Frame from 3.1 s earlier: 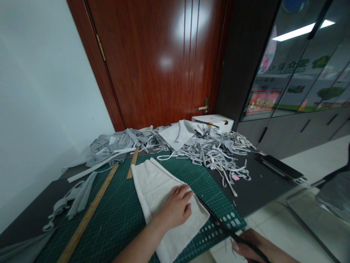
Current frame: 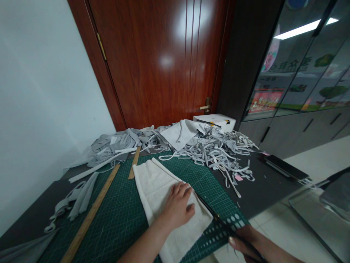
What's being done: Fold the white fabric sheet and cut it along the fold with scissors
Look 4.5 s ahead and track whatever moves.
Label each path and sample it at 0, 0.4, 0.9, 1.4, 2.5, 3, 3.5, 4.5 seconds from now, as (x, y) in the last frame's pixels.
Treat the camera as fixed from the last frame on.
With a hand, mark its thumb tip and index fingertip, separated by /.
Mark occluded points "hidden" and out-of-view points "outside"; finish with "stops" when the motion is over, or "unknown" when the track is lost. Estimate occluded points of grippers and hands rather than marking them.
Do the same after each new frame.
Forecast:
white fabric sheet: (166, 201) (166, 200) (166, 201) (166, 200) (167, 199) (171, 209) (174, 211) (175, 213)
black scissors: (224, 224) (224, 225) (224, 224) (220, 220) (221, 221) (230, 229) stops
right hand: (228, 237)/(231, 246) (229, 237)/(235, 249) (228, 232)/(230, 242) (224, 229)/(230, 243) (226, 234)/(218, 240) (241, 241)/(228, 243) unknown

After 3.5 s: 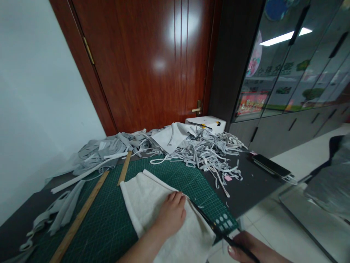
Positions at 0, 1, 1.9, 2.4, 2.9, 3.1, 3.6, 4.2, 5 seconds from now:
black scissors: (217, 230) (217, 229) (215, 227) (216, 227) (214, 224) (214, 223) (213, 224) (213, 222) (209, 219)
left hand: (181, 208)/(187, 199) (181, 208)/(187, 198) (181, 206)/(183, 193) (184, 206)/(184, 193) (184, 207)/(184, 192) stops

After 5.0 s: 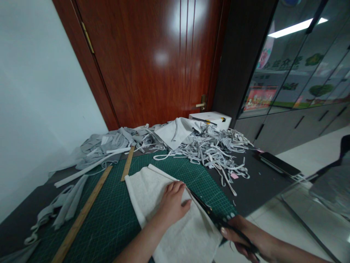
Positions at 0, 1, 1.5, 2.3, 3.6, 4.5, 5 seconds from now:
white fabric sheet: (170, 214) (170, 214) (170, 214) (175, 224) stops
black scissors: (217, 218) (217, 218) (217, 219) (226, 226) (222, 224) stops
left hand: (188, 201)/(189, 186) (188, 202)/(188, 189) (188, 202)/(188, 189) (183, 201)/(191, 196) (185, 199)/(192, 191) stops
right hand: (220, 228)/(227, 236) (221, 229)/(226, 236) (220, 230)/(226, 240) (234, 240)/(232, 242) (227, 239)/(233, 242) stops

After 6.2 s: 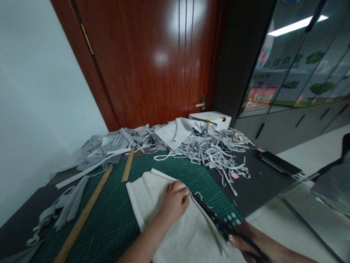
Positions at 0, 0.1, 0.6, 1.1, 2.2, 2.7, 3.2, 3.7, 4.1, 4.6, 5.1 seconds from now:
right hand: (229, 236)/(233, 243) (227, 234)/(232, 242) (222, 233)/(232, 241) (221, 235)/(235, 246) (223, 236)/(235, 243) (223, 236)/(234, 242) (224, 237)/(238, 246) (223, 240)/(241, 248) (222, 238)/(235, 243) (223, 235)/(233, 243) (225, 234)/(232, 240)

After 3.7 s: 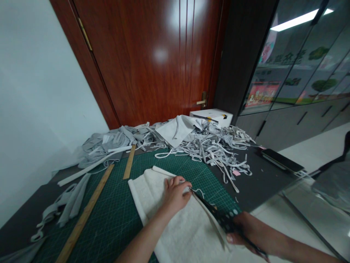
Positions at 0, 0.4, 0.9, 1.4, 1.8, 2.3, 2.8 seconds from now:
right hand: (225, 236)/(242, 243) (223, 233)/(236, 239) (225, 230)/(235, 239) (227, 229)/(233, 235) (224, 229)/(235, 237) (221, 226)/(233, 233) (219, 225)/(230, 235)

